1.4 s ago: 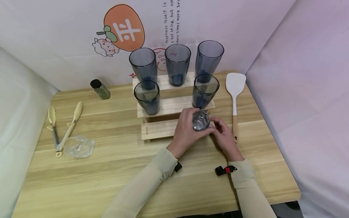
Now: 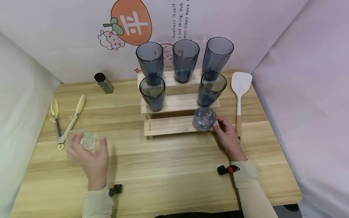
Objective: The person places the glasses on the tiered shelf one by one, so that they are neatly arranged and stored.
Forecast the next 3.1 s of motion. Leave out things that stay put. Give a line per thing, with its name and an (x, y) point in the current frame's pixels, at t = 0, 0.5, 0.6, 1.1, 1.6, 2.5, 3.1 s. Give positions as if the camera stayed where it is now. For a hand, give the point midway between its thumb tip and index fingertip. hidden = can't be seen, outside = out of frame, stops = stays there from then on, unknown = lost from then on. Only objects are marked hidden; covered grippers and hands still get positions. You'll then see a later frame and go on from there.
small clear faceted glass: (83, 140) (81, 140) (82, 139) (83, 141) (84, 141) (122, 127) (158, 124)
left hand: (98, 135) (81, 135) (82, 134) (85, 135) (87, 133) (129, 123) (165, 123)

